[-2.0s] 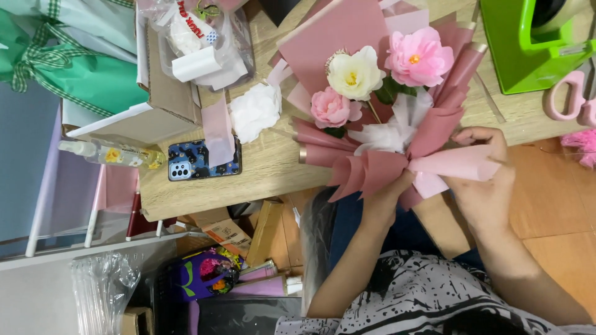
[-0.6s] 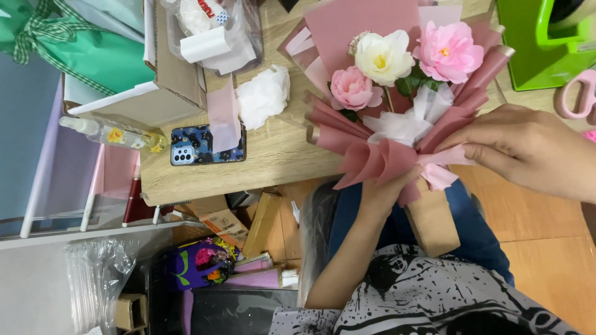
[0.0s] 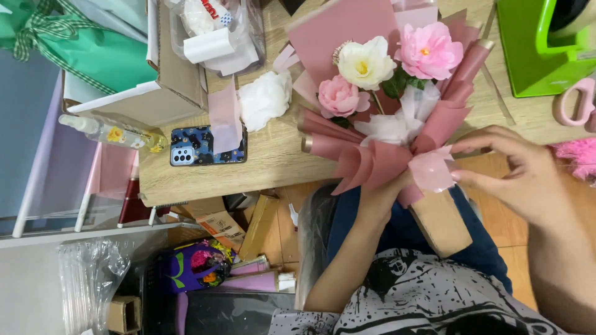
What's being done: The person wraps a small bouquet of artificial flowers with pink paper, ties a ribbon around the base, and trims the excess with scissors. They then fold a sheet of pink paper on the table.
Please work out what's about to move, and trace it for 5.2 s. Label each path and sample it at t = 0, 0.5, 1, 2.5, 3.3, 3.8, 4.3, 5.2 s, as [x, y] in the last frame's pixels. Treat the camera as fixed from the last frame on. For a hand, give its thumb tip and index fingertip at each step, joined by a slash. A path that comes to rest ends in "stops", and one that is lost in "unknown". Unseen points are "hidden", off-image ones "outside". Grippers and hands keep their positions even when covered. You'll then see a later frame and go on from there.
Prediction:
artificial flower bouquet in pink wrap: [393, 112] [399, 111] [406, 111] [370, 103] [389, 101] [395, 101] [379, 110] [410, 125]
light pink translucent paper piece: [432, 170] [451, 153] [458, 151] [524, 112] [430, 160] [414, 171] [417, 177] [429, 174]
left hand: [415, 167]/[400, 149] [423, 163]/[402, 137] [428, 166]/[405, 140] [405, 155]/[392, 138] [406, 183]/[398, 147] [406, 167]/[394, 143] [404, 173]/[397, 152] [418, 177]/[410, 155]
right hand: [461, 180]/[456, 151] [444, 165]/[448, 157] [456, 158]/[454, 155] [512, 137]/[534, 143] [450, 162]/[466, 141] [429, 149]/[440, 145] [422, 156]/[426, 152] [414, 174]/[441, 148]

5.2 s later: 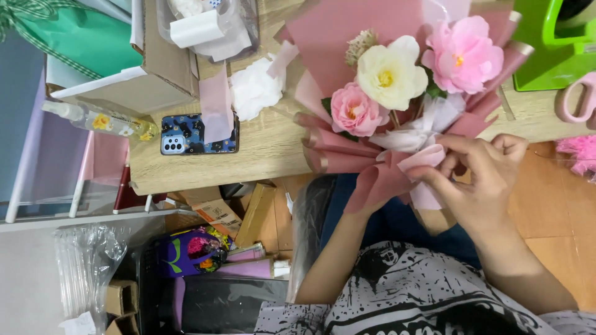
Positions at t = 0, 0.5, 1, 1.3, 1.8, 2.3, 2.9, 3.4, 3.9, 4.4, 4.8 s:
artificial flower bouquet in pink wrap: [408, 116] [418, 114] [407, 107] [406, 110] [405, 108] [413, 106] [429, 124] [404, 99] [410, 88] [394, 83] [404, 37]
light pink translucent paper piece: [424, 169] [413, 173] [411, 161] [414, 169] [411, 171] [421, 179] [429, 188] [509, 81] hidden hidden hidden
left hand: [413, 171]/[407, 147] [414, 168]/[406, 145] [413, 175]/[408, 154] [417, 179]/[414, 157] [413, 176]/[411, 154] [409, 177]/[403, 157] [404, 182]/[399, 163] [378, 170]/[377, 152] [321, 153]/[360, 121] [367, 137]/[368, 123] [392, 93]/[357, 63]
right hand: [409, 169]/[437, 143] [422, 166]/[431, 156] [420, 170]/[423, 159] [427, 177]/[426, 174] [432, 181]/[420, 174] [431, 158]/[431, 161] [436, 170]/[440, 172] [528, 87]/[539, 86] [537, 48]/[516, 37] [582, 25]/[557, 13] [431, 96]/[469, 55]

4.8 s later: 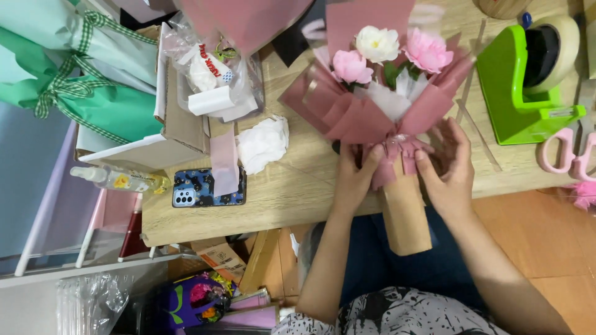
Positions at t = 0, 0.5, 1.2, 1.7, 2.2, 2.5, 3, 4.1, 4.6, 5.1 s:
artificial flower bouquet in pink wrap: [391, 107] [373, 114] [368, 118] [367, 111] [373, 114] [370, 116] [365, 119] stops
pink-handled scissors: [577, 138] [577, 138] [577, 138] [564, 134] [570, 150] [558, 228] [424, 227] [416, 218] [418, 219] [414, 226]
left hand: [385, 154]/[352, 126] [323, 162]/[306, 151] [349, 166]/[351, 162] [349, 164]/[344, 157] [350, 168]/[349, 164] [369, 167]/[359, 152] [370, 167]/[365, 150] stops
right hand: [420, 155]/[449, 122] [400, 165]/[398, 163] [404, 164]/[401, 165] [567, 133]/outside [569, 156]/[587, 145] [555, 256]/[533, 242] [454, 254]/[408, 226] [424, 245]/[407, 218] [434, 240]/[407, 224] [415, 252]/[408, 225]

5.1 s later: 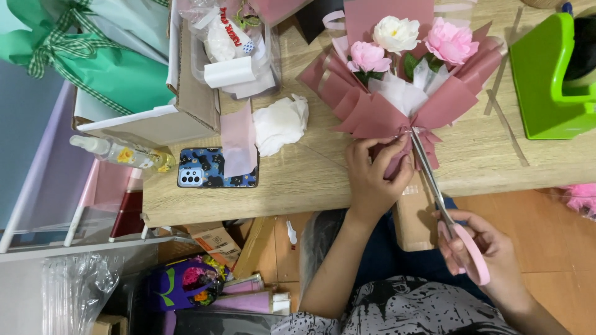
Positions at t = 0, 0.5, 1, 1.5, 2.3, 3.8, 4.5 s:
artificial flower bouquet in pink wrap: [405, 100] [404, 99] [408, 99] [411, 98] [418, 103] [399, 106] [397, 100]
pink-handled scissors: [448, 219] [448, 218] [448, 215] [457, 219] outside [581, 176] [581, 176]
dusty pink paper sheet: hidden hidden hidden hidden hidden [373, 117] [386, 119]
left hand: [402, 155]/[404, 140] [405, 153]/[403, 140] [403, 154]/[405, 142] [401, 156]/[401, 141] [407, 157]/[396, 146] [395, 158]/[389, 142] [385, 157]/[382, 151]
right hand: [450, 245]/[439, 217] [458, 243]/[438, 217] [451, 243]/[443, 211] [464, 244]/[453, 213] outside [395, 147]/[396, 144] [407, 134]/[416, 123]

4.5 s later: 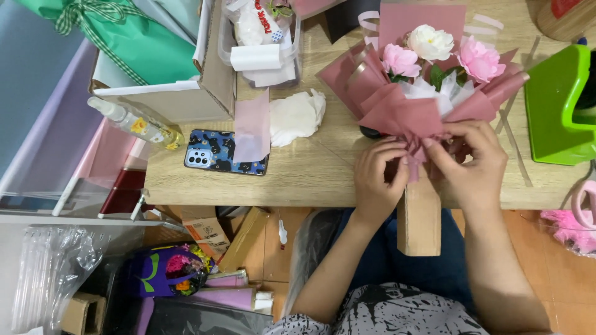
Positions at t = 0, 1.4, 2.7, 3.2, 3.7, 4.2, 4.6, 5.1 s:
artificial flower bouquet in pink wrap: [426, 102] [451, 85] stops
dusty pink paper sheet: [410, 121] [446, 122] [345, 151] [342, 164] [344, 165] [340, 165] [342, 163] [345, 163]
left hand: [405, 158]/[404, 151] [419, 150]/[419, 144] [339, 174]/[313, 148] [328, 179]/[339, 162] [332, 191]/[332, 170] [393, 221]/[364, 156] [366, 215]/[339, 162] [342, 204]/[329, 167]
right hand: [428, 139]/[438, 129] [490, 120]/[497, 119] [330, 219]/[334, 173] [368, 191]/[370, 173] [302, 220]/[314, 153] [342, 207]/[349, 164] [354, 207]/[351, 159] [297, 222]/[312, 154]

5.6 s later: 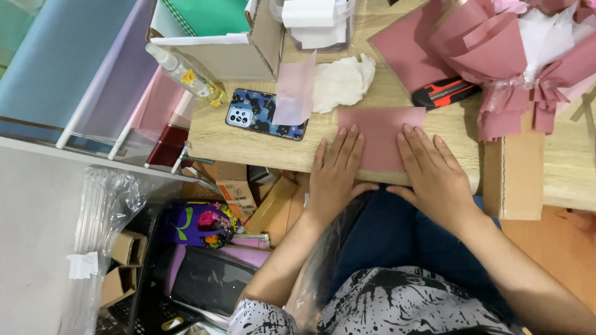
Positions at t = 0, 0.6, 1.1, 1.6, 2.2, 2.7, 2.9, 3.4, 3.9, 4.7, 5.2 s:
artificial flower bouquet in pink wrap: [529, 63] [529, 63] [529, 63] [529, 63] [529, 63] [529, 63] [529, 63] [529, 63] [529, 63] [529, 63] [550, 19]
light pink translucent paper piece: [575, 93] [575, 93] [575, 93] [575, 93] [575, 93] [575, 93] [575, 93] [575, 93] [592, 84] outside outside
light pink translucent paper piece: [295, 91] [295, 91] [295, 91] [295, 91] [295, 91] [278, 90] [321, 77] [403, 6] [415, 17] stops
dusty pink paper sheet: [381, 139] [380, 152] [368, 137] [370, 134] [366, 114] [370, 121] [370, 121] [370, 121] [363, 111] [382, 127] [382, 127]
crumpled white tissue: [343, 83] [343, 83] [343, 83] [341, 65] [348, 65] [347, 72] stops
left hand: [379, 189]/[363, 136] [354, 164]/[354, 158] [352, 124]/[338, 120] [344, 88]/[345, 88] [351, 100]/[357, 89] [272, 114]/[271, 97] [302, 107]/[307, 96] [436, 43]/[426, 19] [411, 133]/[413, 120] [405, 29]/[407, 22] [445, 17]/[448, 1]
right hand: [385, 188]/[398, 135] [420, 160]/[408, 159] [370, 152]/[372, 118] [363, 161]/[371, 124] [342, 145]/[368, 108] [396, 192]/[399, 168] [413, 196]/[415, 178] [553, 169]/[551, 162] [580, 135]/[574, 119] [511, 158]/[510, 152] [553, 67]/[565, 73]

